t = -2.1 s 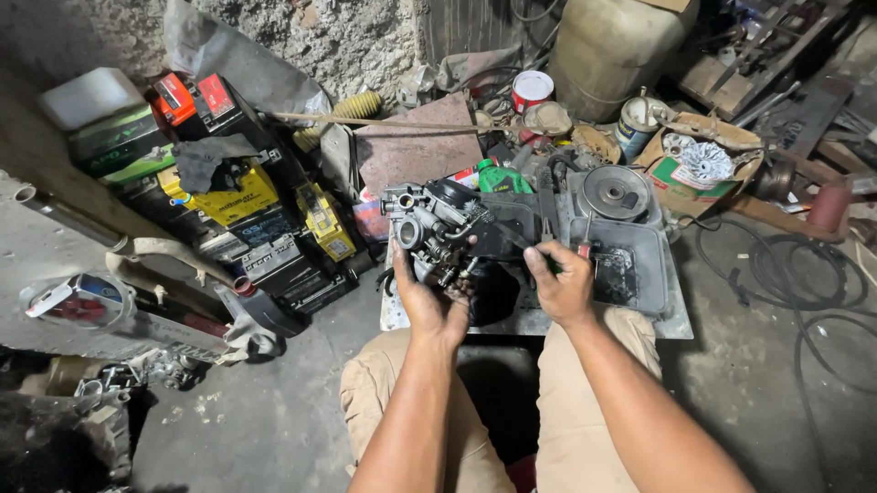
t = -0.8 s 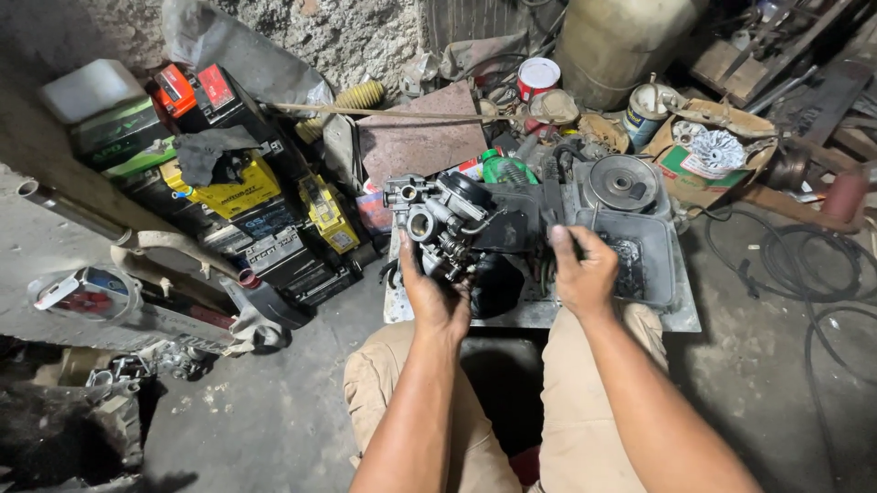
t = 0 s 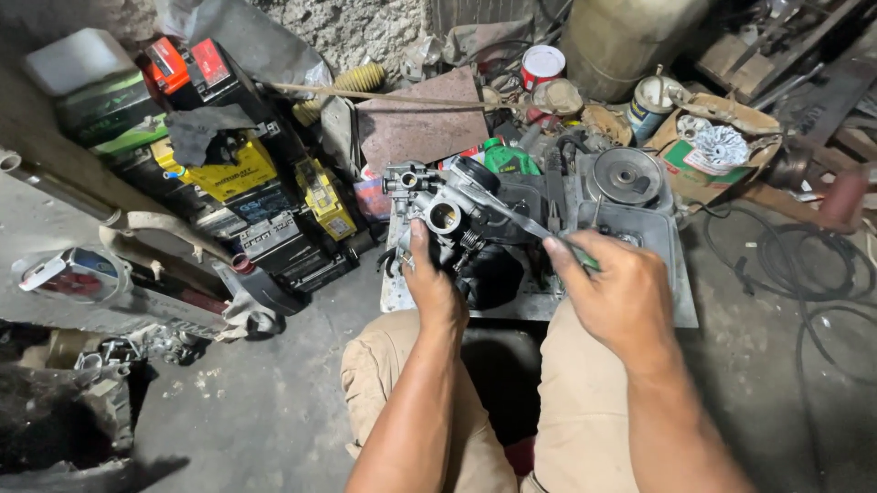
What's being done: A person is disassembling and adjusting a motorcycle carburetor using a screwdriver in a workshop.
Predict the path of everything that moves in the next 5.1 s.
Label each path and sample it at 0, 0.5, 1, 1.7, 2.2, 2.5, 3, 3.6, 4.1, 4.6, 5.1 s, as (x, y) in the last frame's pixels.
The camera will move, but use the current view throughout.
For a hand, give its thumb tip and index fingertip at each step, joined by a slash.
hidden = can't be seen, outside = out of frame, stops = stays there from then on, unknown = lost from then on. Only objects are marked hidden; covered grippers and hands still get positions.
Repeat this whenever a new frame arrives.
green-handled cleaning brush: (526, 225) (522, 227) (528, 224) (519, 221) (510, 226) (507, 226) (511, 222) (506, 227) (502, 229) (510, 222) (510, 220)
right hand: (559, 247)/(561, 252) (549, 248)/(559, 245) (567, 237)/(568, 241) (549, 235)/(551, 249) (535, 239)/(539, 253) (529, 238)/(532, 252) (534, 233)/(542, 246) (527, 238)/(535, 253) (528, 241)/(534, 259) (530, 236)/(537, 250) (530, 236)/(536, 245)

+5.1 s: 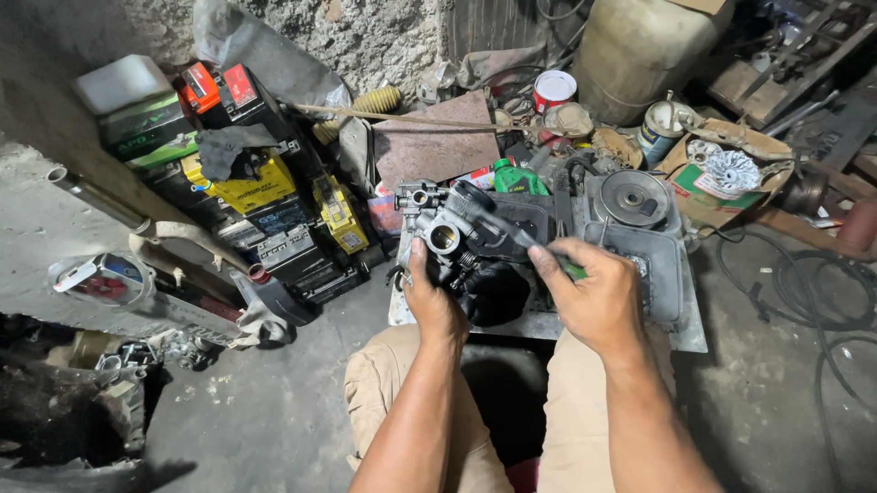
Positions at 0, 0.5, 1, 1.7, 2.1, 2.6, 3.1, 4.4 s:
silver carburetor with black cap: (454, 234) (458, 233) (452, 232) (435, 233) (435, 236) (418, 235) stops
green-handled cleaning brush: (518, 236) (518, 235) (511, 240) (513, 246) (501, 250) (514, 253) (508, 260) (510, 243)
left hand: (414, 234)/(425, 229) (420, 234)/(427, 229) (411, 228)/(427, 230) (392, 237)/(414, 227) (391, 237)/(413, 226) (370, 243)/(396, 225) (369, 241)/(398, 223) (382, 244)/(400, 231)
right hand: (538, 251)/(543, 260) (536, 250)/(544, 256) (531, 256)/(539, 263) (535, 263)/(543, 266) (517, 265)/(525, 276) (537, 269)/(543, 282) (533, 279)/(541, 282) (534, 263)/(537, 264)

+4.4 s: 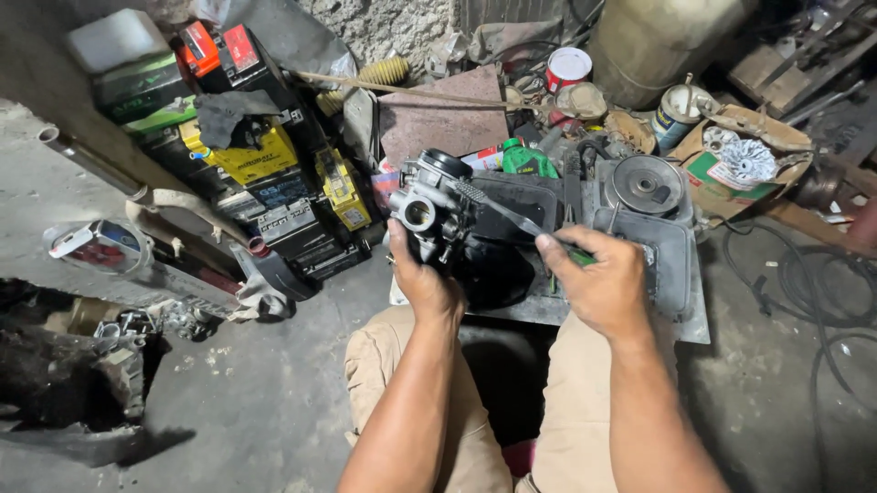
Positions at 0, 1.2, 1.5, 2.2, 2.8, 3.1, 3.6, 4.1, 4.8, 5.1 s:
silver carburetor with black cap: (432, 208) (446, 208) (432, 206) (444, 196) (449, 200) (451, 201) (457, 200) (455, 198) (459, 190) (479, 199)
green-handled cleaning brush: (523, 223) (515, 223) (512, 230) (530, 216) (522, 224) (521, 224) (518, 222) (511, 229) (562, 229) (543, 239)
left hand: (390, 219)/(409, 206) (404, 215)/(415, 208) (378, 218)/(409, 195) (390, 207)/(431, 196) (408, 210)/(444, 212) (411, 210)/(447, 209) (415, 209)/(452, 209) (418, 211)/(452, 210) (434, 201)/(443, 209) (464, 207)/(465, 217)
right hand: (547, 245)/(550, 246) (537, 244)/(540, 247) (533, 247)/(533, 251) (549, 234)/(548, 242) (542, 240)/(547, 243) (545, 241)/(548, 243) (537, 240)/(535, 246) (533, 257)/(529, 258) (568, 247)/(570, 239) (549, 254)/(549, 240)

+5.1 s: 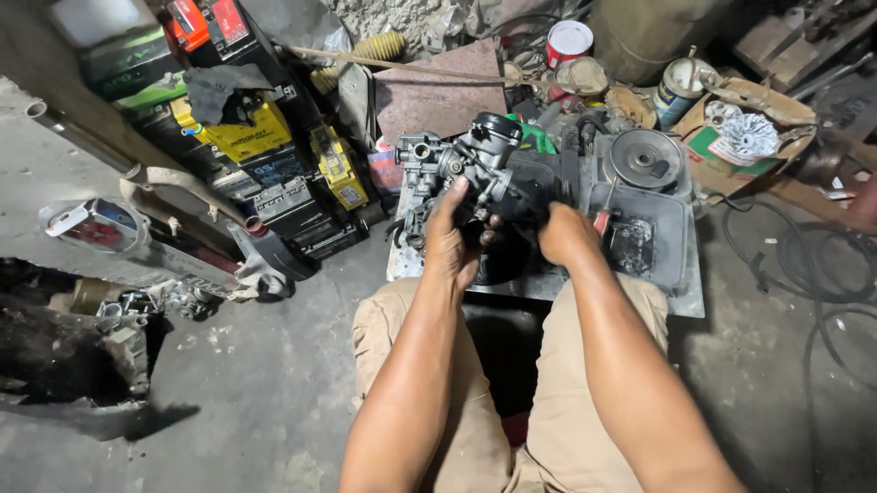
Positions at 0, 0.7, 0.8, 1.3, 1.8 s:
silver carburetor with black cap: (477, 170) (498, 142) (499, 143) (488, 126) (502, 113)
green-handled cleaning brush: (543, 214) (605, 178) (580, 170) (561, 135) (585, 120)
left hand: (462, 177)/(463, 189) (492, 135)/(482, 156) (485, 139)/(475, 156) (462, 140)/(487, 158) (482, 121)/(500, 138)
right hand: (548, 228)/(549, 215) (625, 192)/(623, 191) (603, 182)/(607, 184) (599, 146)/(616, 137) (629, 135)/(630, 121)

